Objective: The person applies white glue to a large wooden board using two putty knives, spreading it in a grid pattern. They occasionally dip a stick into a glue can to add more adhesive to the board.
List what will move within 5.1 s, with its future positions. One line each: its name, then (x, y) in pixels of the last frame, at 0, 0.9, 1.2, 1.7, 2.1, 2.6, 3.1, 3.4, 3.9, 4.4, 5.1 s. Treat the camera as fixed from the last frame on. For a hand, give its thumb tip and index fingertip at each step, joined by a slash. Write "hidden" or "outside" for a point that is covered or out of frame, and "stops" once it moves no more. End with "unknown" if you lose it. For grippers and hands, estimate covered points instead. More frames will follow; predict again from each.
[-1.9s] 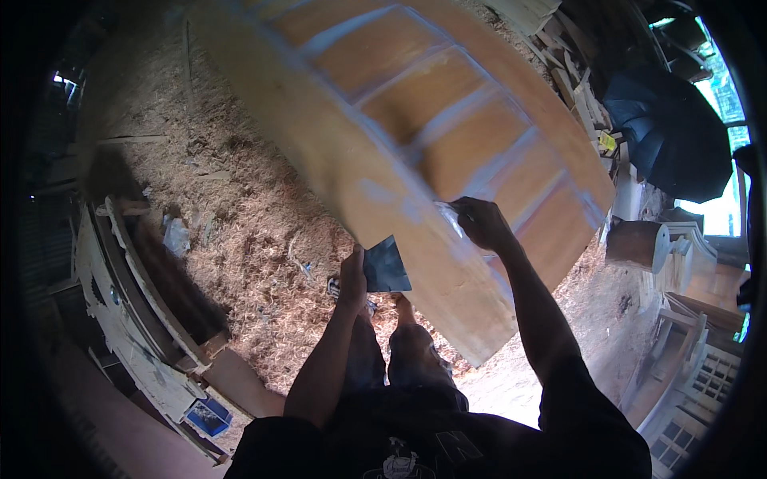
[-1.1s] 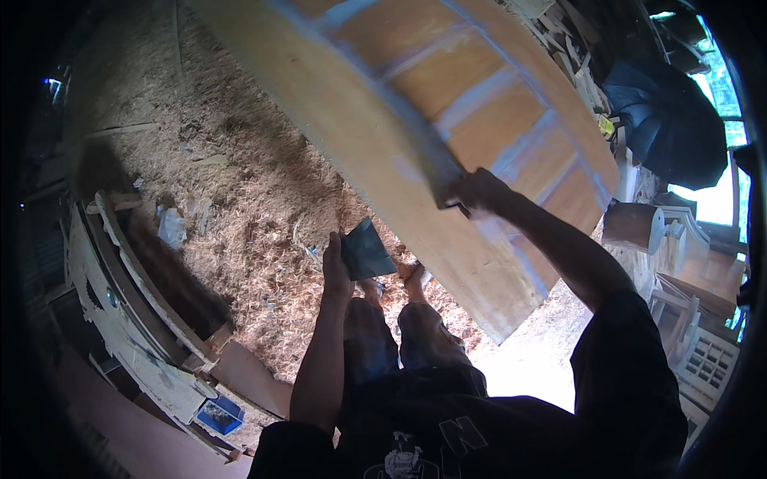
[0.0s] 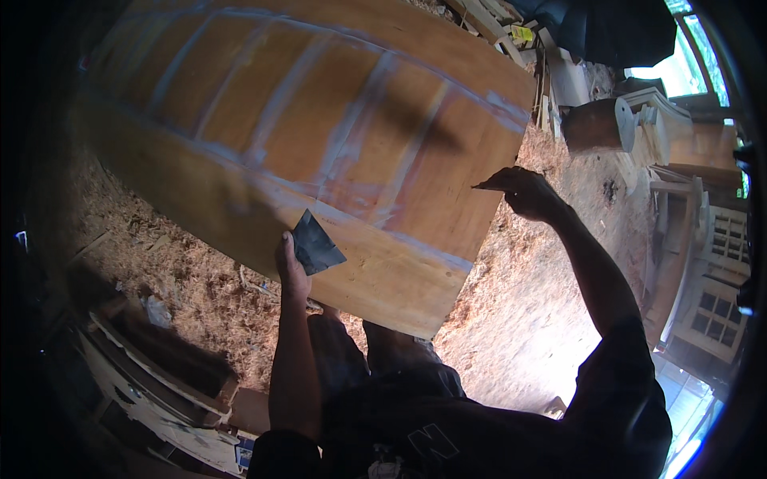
square metal putty scraper: (314, 244) (312, 243) (314, 242) (321, 242) (322, 242) (313, 242) (380, 185) (385, 206) (294, 325) (276, 404) (269, 299)
putty-smeared metal scraper: (489, 186) (524, 120) (487, 157) (425, 227) (418, 236) (423, 221) (454, 212) (457, 238) (363, 341) (305, 412) (309, 318)
left hand: (281, 233)/(298, 223) (280, 232)/(295, 226) (284, 233)/(295, 227) (292, 233)/(303, 241) (292, 230)/(305, 235) (284, 230)/(296, 228) (358, 187)/(393, 178) (359, 203)/(404, 195) (266, 337)/(292, 304) (247, 409)/(254, 385) (238, 297)/(252, 268)
right hand: (511, 193)/(481, 185) (535, 134)/(518, 118) (514, 162)/(494, 146) (456, 200)/(422, 205) (453, 217)/(419, 213) (461, 210)/(428, 203) (458, 264)/(458, 238) (451, 298)/(455, 274) (360, 374)/(357, 365) (316, 432)/(301, 430) (325, 347)/(319, 324)

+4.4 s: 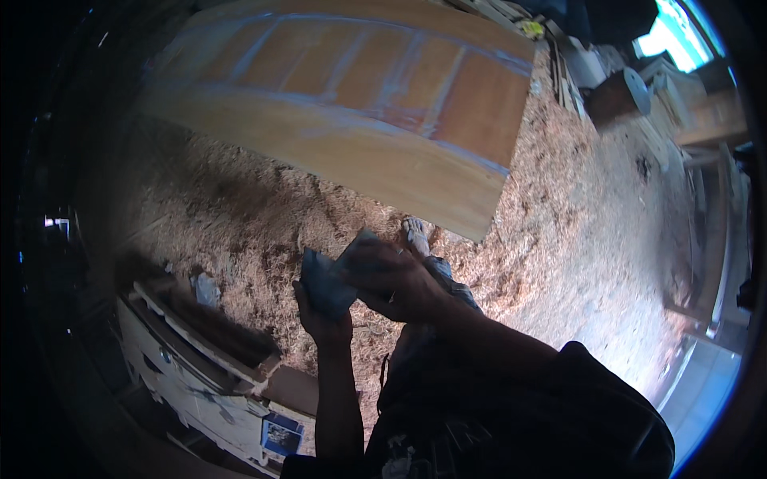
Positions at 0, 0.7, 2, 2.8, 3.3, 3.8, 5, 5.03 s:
square metal putty scraper: (324, 283) (344, 142) (336, 126) (337, 127) (267, 125) (140, 152) (161, 105) (159, 107)
putty-smeared metal scraper: (357, 254) (378, 126) (465, 166) (463, 197) (299, 78) (144, 128) (242, 119) (242, 118)
left hand: (291, 285)/(306, 256) (320, 135)/(332, 126) (312, 110)/(328, 112) (310, 112)/(323, 112) (239, 127)/(262, 115) (124, 157)/(141, 141) (152, 104)/(164, 103) (150, 106)/(161, 105)
right hand: (364, 294)/(348, 276) (388, 149)/(385, 129) (465, 187)/(465, 172) (472, 217)/(466, 204) (308, 87)/(299, 78) (148, 143)/(134, 132) (247, 125)/(245, 123) (249, 117)/(248, 114)

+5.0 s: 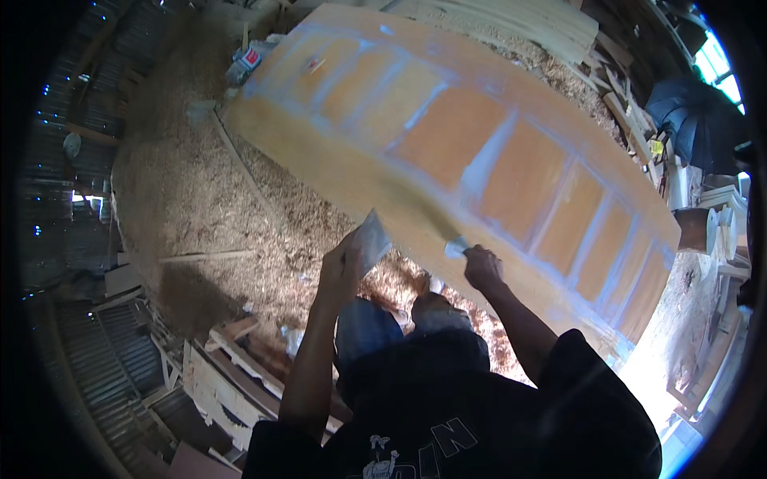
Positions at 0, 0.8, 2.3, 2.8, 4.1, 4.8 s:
square metal putty scraper: (372, 241) (433, 223) (367, 113) (346, 148) (368, 94) (370, 93)
putty-smeared metal scraper: (458, 248) (454, 225) (381, 146) (419, 115) (438, 82) (408, 90)
left hand: (357, 239)/(364, 226) (416, 201)/(442, 208) (349, 129)/(360, 111) (340, 143)/(350, 144) (368, 83)/(364, 81) (367, 80)/(365, 80)
right hand: (472, 256)/(466, 245) (455, 243)/(452, 220) (388, 140)/(388, 135) (421, 114)/(425, 109) (443, 88)/(440, 84) (417, 96)/(413, 92)

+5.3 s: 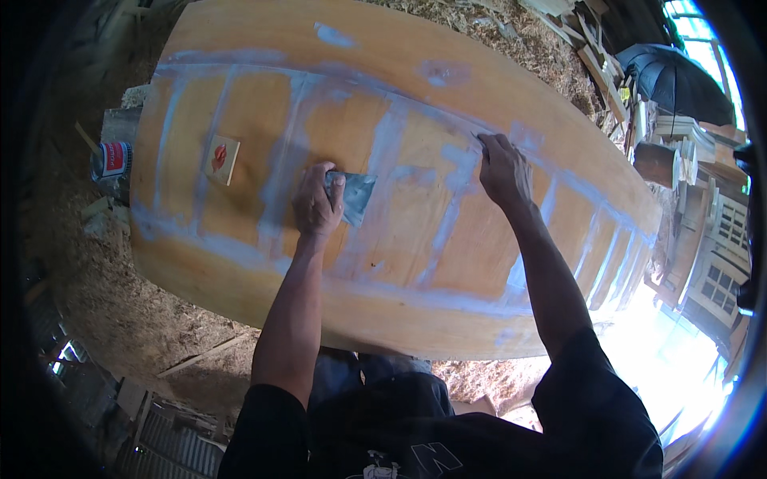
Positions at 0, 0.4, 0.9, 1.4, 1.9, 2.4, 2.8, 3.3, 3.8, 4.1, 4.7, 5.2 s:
square metal putty scraper: (354, 196) (356, 197) (333, 197) (230, 297) (192, 282) (195, 275) (191, 268) (174, 255) (179, 263) (175, 263) (176, 258) (180, 256)
putty-smeared metal scraper: (482, 145) (467, 145) (432, 236) (363, 272) (241, 298) (160, 218) (169, 191) (138, 200) (134, 187) (146, 202) (149, 187) (162, 178)
left hand: (341, 175)/(331, 168) (343, 175)/(332, 168) (305, 168)/(307, 168) (200, 278)/(217, 281) (177, 266)/(187, 267) (177, 260)/(186, 262) (172, 255)/(184, 256) (162, 244)/(175, 246) (171, 249)/(183, 254) (167, 247)/(179, 254) (167, 243)/(183, 251) (170, 240)/(188, 248)
right hand: (481, 159)/(473, 146) (488, 155)/(480, 143) (447, 247)/(433, 228) (384, 275)/(369, 243) (246, 274)/(244, 270) (164, 227)/(161, 217) (170, 197)/(172, 192) (137, 198)/(139, 202) (132, 183)/(134, 184) (142, 192)/(147, 196) (143, 181)/(152, 183) (159, 180)/(165, 173)

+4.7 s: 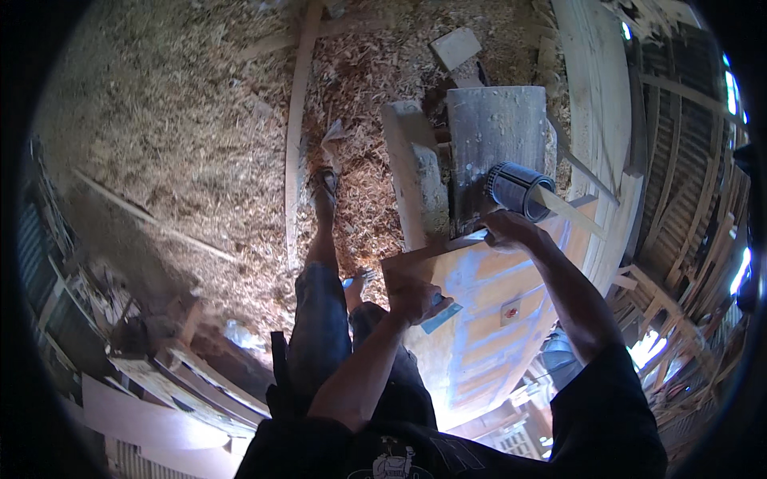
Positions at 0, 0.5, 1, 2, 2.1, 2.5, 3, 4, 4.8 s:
square metal putty scraper: (441, 316) (443, 316) (443, 315) (445, 299) (482, 303) (542, 345) (534, 317) (506, 282) (500, 285)
putty-smeared metal scraper: (477, 235) (471, 222) (463, 230) (522, 298) (542, 316) (558, 359) (549, 328) (603, 262) (552, 199)
left hand: (450, 302)/(432, 300) (452, 302)/(435, 301) (453, 301)/(435, 301) (446, 281)/(449, 283) (476, 286)/(481, 287) (543, 339)/(550, 329) (537, 300)/(536, 292) (510, 278)/(505, 274) (509, 283)/(510, 273)
right hand: (489, 238)/(477, 232) (475, 231)/(476, 226) (476, 238)/(459, 233) (527, 308)/(531, 292) (537, 326)/(550, 315) (536, 371)/(549, 377) (528, 344)/(547, 336) (603, 272)/(606, 256) (562, 203)/(561, 202)

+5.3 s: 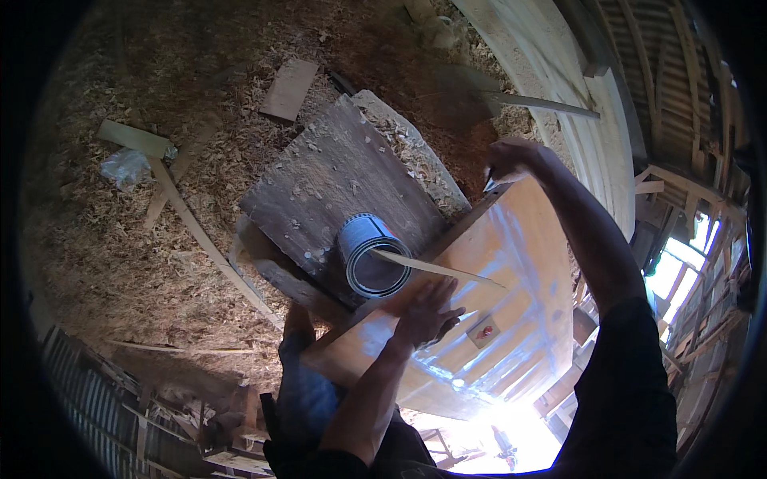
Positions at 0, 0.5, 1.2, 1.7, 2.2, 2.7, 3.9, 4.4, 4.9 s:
putty-smeared metal scraper: (491, 183) (493, 195) (494, 183) (496, 177) (509, 173) (514, 179) (500, 190) stops
right hand: (500, 182)/(489, 181) (505, 192)/(502, 189) (501, 189)/(495, 185) (506, 185)/(506, 181) (521, 172)/(505, 176) (526, 180)/(516, 180) (509, 193)/(508, 192) (509, 186)/(510, 184) (511, 187)/(500, 187)

